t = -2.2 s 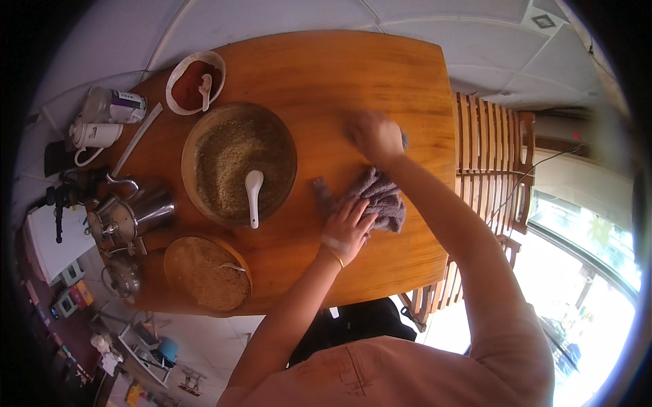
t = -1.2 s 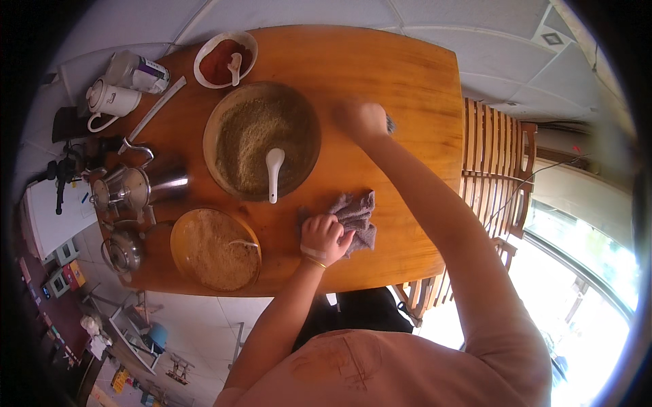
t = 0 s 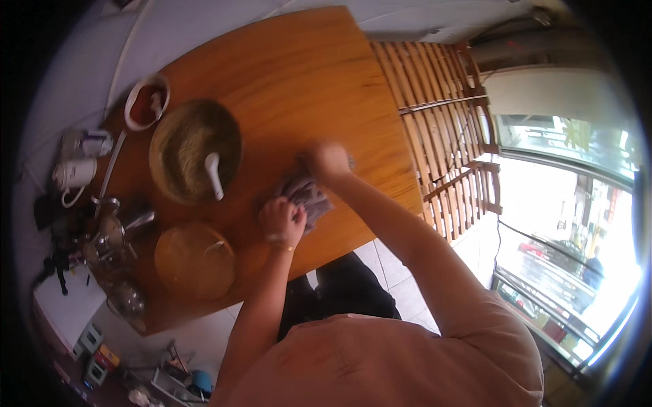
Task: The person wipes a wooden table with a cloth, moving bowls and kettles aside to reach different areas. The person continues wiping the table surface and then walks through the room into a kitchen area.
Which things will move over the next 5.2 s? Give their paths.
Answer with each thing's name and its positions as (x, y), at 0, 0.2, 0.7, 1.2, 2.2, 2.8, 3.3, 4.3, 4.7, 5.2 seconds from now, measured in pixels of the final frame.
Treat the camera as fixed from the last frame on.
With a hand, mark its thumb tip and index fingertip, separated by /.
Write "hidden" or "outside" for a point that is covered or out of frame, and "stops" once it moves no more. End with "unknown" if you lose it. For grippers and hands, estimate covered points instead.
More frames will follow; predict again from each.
purple-gray cloth: (304, 198) (299, 203) (293, 204) stops
steel wool scrubber: (348, 162) (385, 168) (395, 143) (393, 118) (387, 151) (391, 203) (405, 186) (363, 209) (380, 203) (400, 198)
left hand: (301, 205)/(292, 213) (296, 213)/(288, 222) (291, 216)/(286, 223) (291, 216)/(285, 223) (291, 215)/(285, 223) (292, 210)/(286, 218) (292, 209)/(286, 217) (290, 210)/(284, 218) stops
right hand: (310, 157)/(313, 157) (348, 148)/(352, 148) (390, 129)/(395, 132) (395, 125)/(398, 126) (352, 133)/(353, 135) (365, 181)/(366, 184) (382, 162)/(383, 165) (342, 189)/(343, 189) (398, 203)/(399, 205) (389, 185)/(392, 188)

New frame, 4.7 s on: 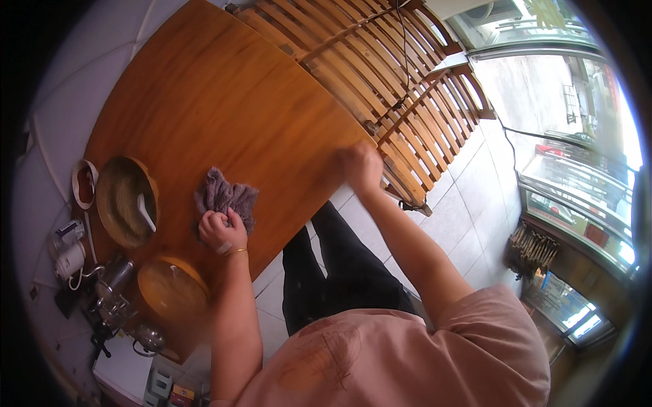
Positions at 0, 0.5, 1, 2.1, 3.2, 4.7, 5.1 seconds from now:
steel wool scrubber: (325, 159) (346, 142) (366, 127) (371, 132) (340, 213) hidden hidden
right hand: (347, 150)/(350, 151) (326, 134)/(332, 136) (361, 141)/(364, 144) (367, 142)/(369, 144) (315, 174)/(318, 179) (300, 204)/(305, 205) (329, 150)/(330, 151)

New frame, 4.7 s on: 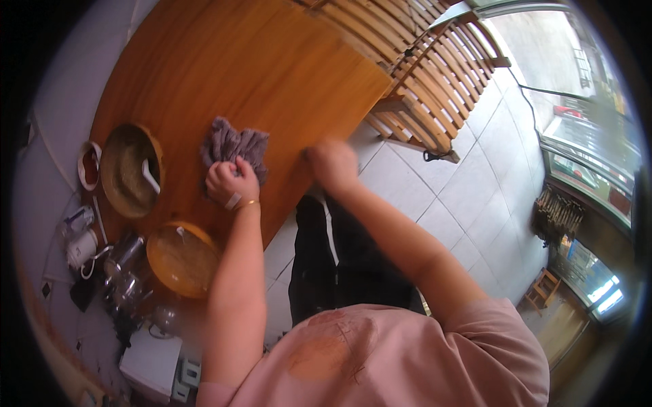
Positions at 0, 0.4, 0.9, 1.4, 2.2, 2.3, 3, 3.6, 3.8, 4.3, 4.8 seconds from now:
purple-gray cloth: (235, 149) (235, 151) (234, 152) (234, 153) (223, 178) (223, 178) (236, 143) (287, 45) (353, 76) (274, 71) (273, 146)
steel wool scrubber: hidden hidden (359, 78) (351, 57) (305, 183) (299, 190) (293, 278) (302, 267) (306, 269) (310, 282) (299, 279)
left hand: (237, 157)/(232, 170) (235, 161)/(231, 172) (235, 164)/(232, 174) (239, 166)/(235, 175) (277, 203)/(267, 192) (279, 214)/(271, 200) (291, 290)/(283, 285) (302, 282)/(295, 279) (306, 284)/(299, 280) (311, 295)/(304, 292) (299, 293)/(291, 289)
right hand: (317, 152)/(322, 154) (342, 92)/(343, 94) (320, 63)/(322, 66) (309, 42)/(312, 45) (295, 139)/(279, 148) (284, 155)/(271, 163) (222, 170)/(221, 141) (302, 35)/(301, 23) (350, 82)/(357, 66) (283, 66)/(277, 60) (290, 158)/(283, 150)

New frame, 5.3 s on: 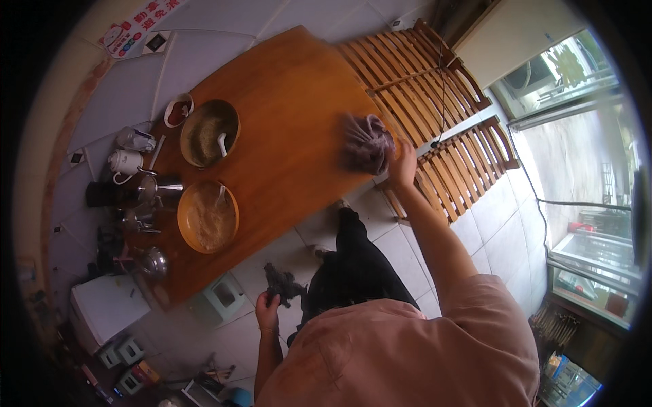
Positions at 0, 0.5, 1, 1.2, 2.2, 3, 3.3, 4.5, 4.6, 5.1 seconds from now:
purple-gray cloth: (367, 144) (354, 107) (309, 50) (363, 133) (350, 157) (307, 127) (331, 135) (306, 40) (304, 39) (382, 139)
steel wool scrubber: (282, 285) (278, 304) (300, 306) (290, 297) (294, 293) (302, 296) (297, 305) (297, 304) (299, 301) (291, 305)
left hand: (277, 295)/(272, 290) (278, 313)/(277, 311) (298, 315)/(299, 313) (290, 306)/(285, 305) (293, 302)/(290, 302) (301, 305)/(297, 306) (296, 312)/(296, 312) (297, 306)/(299, 308) (298, 307)/(300, 308) (289, 309)/(292, 311)
right hand: (388, 148)/(398, 136) (341, 111)/(345, 91) (311, 62)/(306, 50) (366, 147)/(355, 125) (357, 177)/(341, 159) (313, 142)/(296, 128) (331, 145)/(319, 128) (307, 44)/(306, 34) (304, 42)/(305, 34) (378, 150)/(376, 130)

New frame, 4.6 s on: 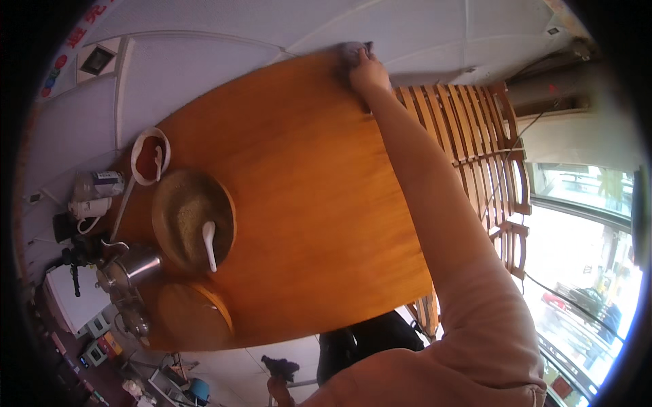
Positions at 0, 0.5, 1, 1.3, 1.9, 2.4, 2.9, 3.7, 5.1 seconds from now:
purple-gray cloth: (356, 59) (412, 258) (243, 101) (297, 76) (409, 274) (295, 110) (382, 286) (355, 310) (317, 281)
steel wool scrubber: (280, 367) (271, 364) (289, 373) (278, 370) (269, 368) (286, 376) (270, 372) (261, 371) (273, 381)
left hand: (279, 373)/(280, 373) (269, 368)/(272, 369) (284, 374)/(285, 374) (278, 375)/(280, 375) (267, 375)/(265, 373) (286, 384)/(284, 382) (270, 379)/(268, 378) (263, 378)/(260, 376) (273, 387)/(271, 386)
right hand: (357, 70)/(361, 54) (403, 264)/(409, 240) (236, 116)/(235, 101) (301, 87)/(296, 70) (401, 286)/(405, 262) (290, 128)/(278, 110) (391, 282)/(379, 268) (364, 305)/(352, 291) (325, 266)/(310, 247)

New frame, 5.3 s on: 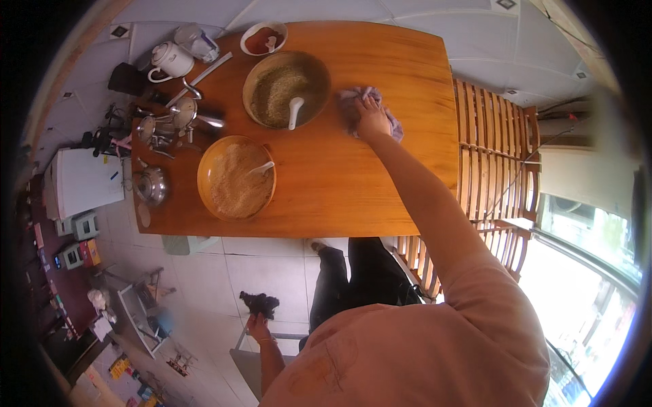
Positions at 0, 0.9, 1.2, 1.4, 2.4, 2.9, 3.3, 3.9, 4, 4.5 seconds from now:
purple-gray cloth: (368, 112) (349, 184) (349, 184) (349, 184) (349, 184) (349, 184) (349, 184) (349, 184) (349, 184) (337, 180)
steel wool scrubber: (260, 303) (274, 304) (272, 302) (269, 298) (276, 308) (273, 322) (261, 300) (270, 298) (270, 297) (279, 302)
large brown bowl of powder with spoon: (286, 90) (287, 90) (310, 83) (335, 55) (327, 38) stops
yellow bowl of tan powder with spoon: (236, 177) (236, 177) (236, 177) (236, 177) (235, 177) (276, 170) (402, 112) (413, 47) stops
left hand: (259, 312)/(255, 311) (273, 311)/(272, 310) (270, 309)/(268, 308) (269, 306)/(265, 305) (277, 317)/(273, 316) (272, 328)/(271, 325) (260, 307)/(260, 305) (267, 308)/(264, 306) (268, 306)/(264, 305) (277, 310)/(273, 309)
right hand: (360, 126)/(357, 106) (315, 112)/(315, 110) (339, 110)/(338, 107) (360, 83)/(358, 82) (275, 188)/(272, 181) (318, 184)/(312, 179) (423, 145)/(415, 141) (429, 76)/(421, 79) (423, 83)/(417, 85) (316, 195)/(311, 173)

